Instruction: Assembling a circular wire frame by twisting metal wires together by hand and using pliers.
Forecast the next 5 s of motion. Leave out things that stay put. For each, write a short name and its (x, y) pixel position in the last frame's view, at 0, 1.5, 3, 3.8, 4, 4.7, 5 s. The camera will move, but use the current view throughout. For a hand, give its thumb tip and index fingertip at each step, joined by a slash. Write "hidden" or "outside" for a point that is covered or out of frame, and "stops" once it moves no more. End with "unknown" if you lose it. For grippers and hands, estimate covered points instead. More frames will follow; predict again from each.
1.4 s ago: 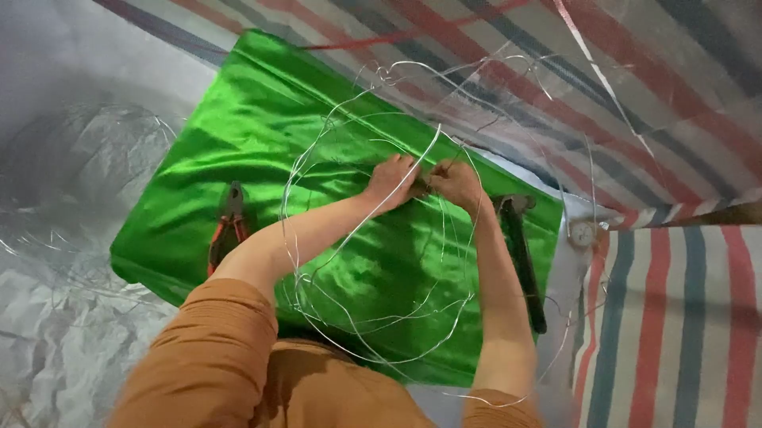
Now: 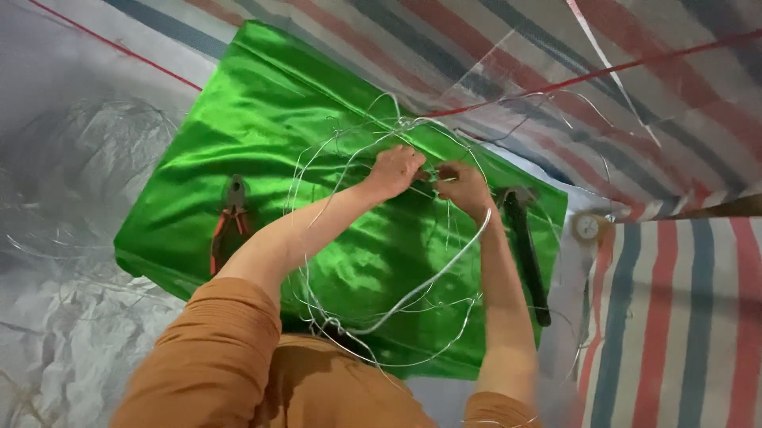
circular silver wire frame: (399, 232) (386, 235) (368, 215) (383, 212) (389, 214) (393, 200) (394, 199)
left hand: (418, 164)/(417, 169) (425, 176)/(421, 169) (431, 164)/(425, 164) (440, 157)/(442, 160) (439, 154)/(442, 156) stops
right hand: (436, 185)/(435, 166) (426, 172)/(432, 177) (419, 174)/(427, 162) (423, 175)/(428, 164) (431, 178)/(429, 166) (423, 181)/(425, 171) (417, 180)/(423, 172)

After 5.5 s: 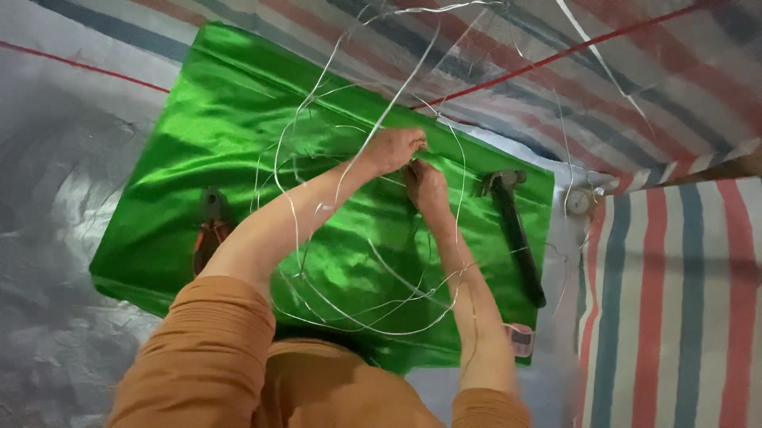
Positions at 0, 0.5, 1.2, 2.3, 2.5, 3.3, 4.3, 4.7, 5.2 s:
circular silver wire frame: (381, 196) (382, 216) (387, 219) (384, 226) (386, 227) (391, 205) (398, 206) (393, 202) (392, 188)
left hand: (423, 145)/(420, 146) (423, 149)/(426, 144) (420, 148)/(421, 149) (288, 231)/(290, 225) (238, 203)/(249, 191) (272, 214)/(271, 185) (290, 230)/(282, 233) (354, 329)/(344, 331) (405, 177)/(401, 174)
right hand: (402, 171)/(409, 173) (405, 172)/(411, 171) (407, 161)/(406, 157) (409, 158)/(411, 155) (405, 160)/(407, 162) (417, 158)/(420, 162) (422, 161)/(423, 161) (422, 158)/(423, 160) (421, 152)/(425, 154)

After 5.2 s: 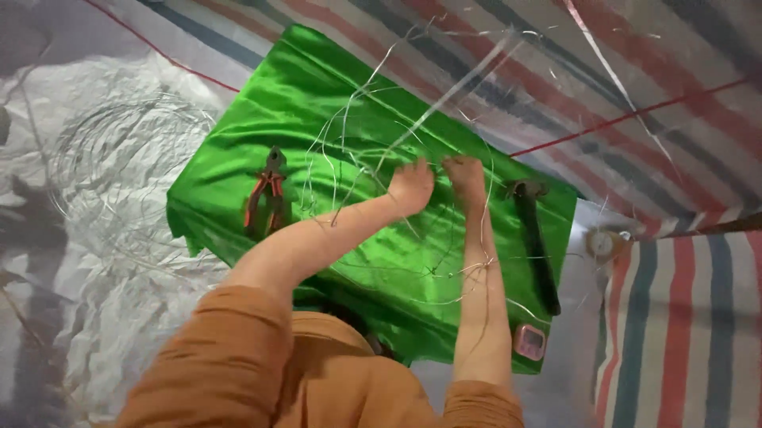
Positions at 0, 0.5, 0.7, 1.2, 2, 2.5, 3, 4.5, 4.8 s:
left hand: (424, 181)/(421, 178) (434, 158)/(436, 161) (436, 163)/(428, 168) (438, 167)/(431, 168) (432, 169)/(432, 172) (436, 172)/(434, 171) (434, 169)/(433, 168) (441, 168)/(437, 164) (438, 165)/(440, 166)

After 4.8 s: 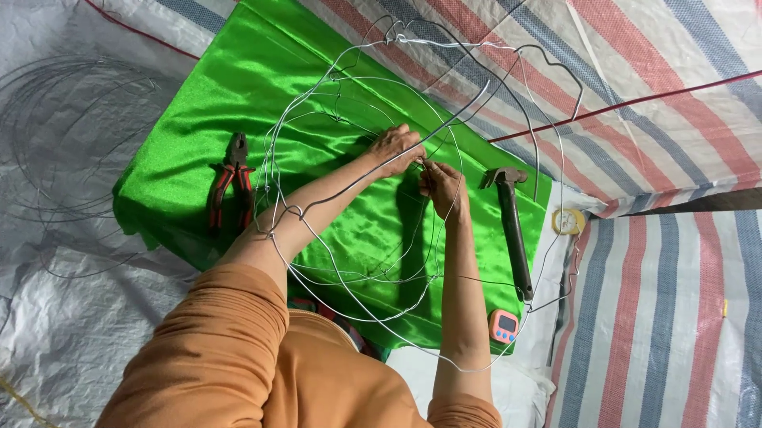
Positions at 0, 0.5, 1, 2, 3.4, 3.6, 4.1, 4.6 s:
circular silver wire frame: (381, 190) (378, 189) (375, 185) (372, 173) (370, 189) (368, 189) (369, 187) (376, 193)

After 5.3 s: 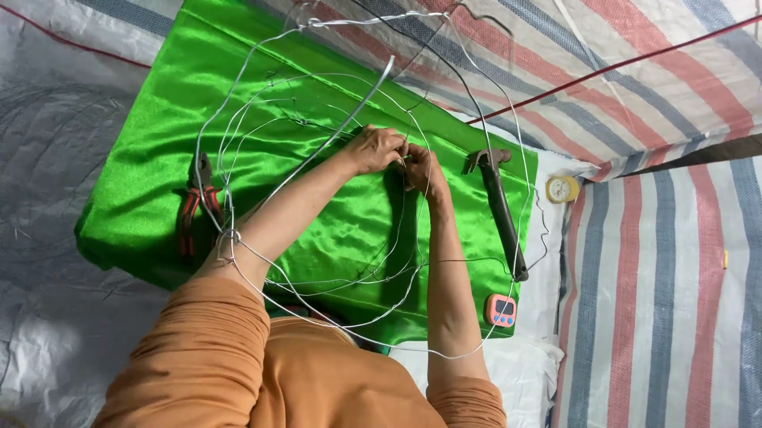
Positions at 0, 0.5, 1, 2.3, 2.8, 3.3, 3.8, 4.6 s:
circular silver wire frame: (333, 184) (327, 186) (319, 193) (333, 225) (361, 194) (372, 202) (370, 203) (367, 212)
left hand: (402, 160)/(399, 155) (401, 161)/(396, 155) (396, 165)/(399, 152) (307, 400)/(345, 348) (346, 321)/(355, 320) (339, 334)/(350, 337) (330, 335)/(342, 338) (326, 336)/(339, 339)
right hand: (395, 159)/(394, 158) (395, 161)/(395, 158) (398, 168)/(396, 154) (409, 175)/(402, 162) (403, 172)/(405, 162) (407, 178)/(407, 160) (414, 183)/(417, 164) (435, 299)/(439, 267)

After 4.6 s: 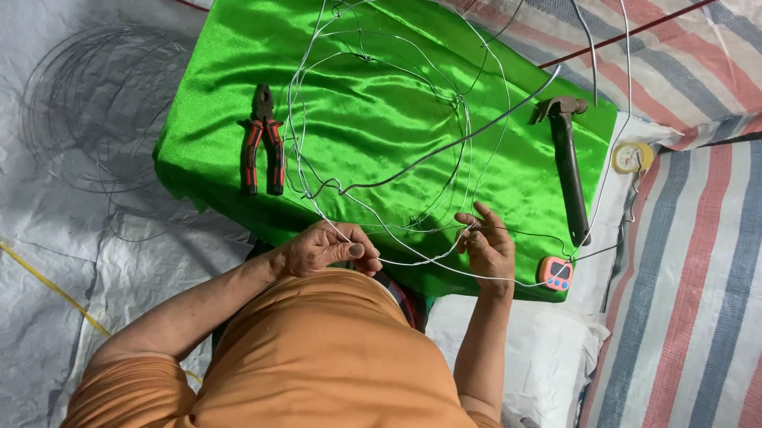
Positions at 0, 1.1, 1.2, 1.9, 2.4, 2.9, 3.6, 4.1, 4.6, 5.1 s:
circular silver wire frame: (411, 137) (414, 126) (411, 125) (420, 125) (423, 115) (425, 123) (427, 123) (428, 129) (426, 132) (428, 138)
left hand: (365, 249)/(376, 255) (325, 230)/(332, 215) (322, 228)/(331, 210) (332, 201)/(331, 191) (330, 205)/(334, 189) (312, 78)/(314, 73) (390, 69)/(387, 77) (391, 60)/(381, 75) (384, 68)/(380, 72) (373, 68)/(373, 72)
right hand: (473, 235)/(480, 204) (474, 223)/(473, 217) (475, 222)/(474, 216) (482, 225)/(483, 221) (480, 219)/(480, 215) (478, 222)/(478, 217) (483, 227)/(483, 222) (485, 228)/(485, 225) stops

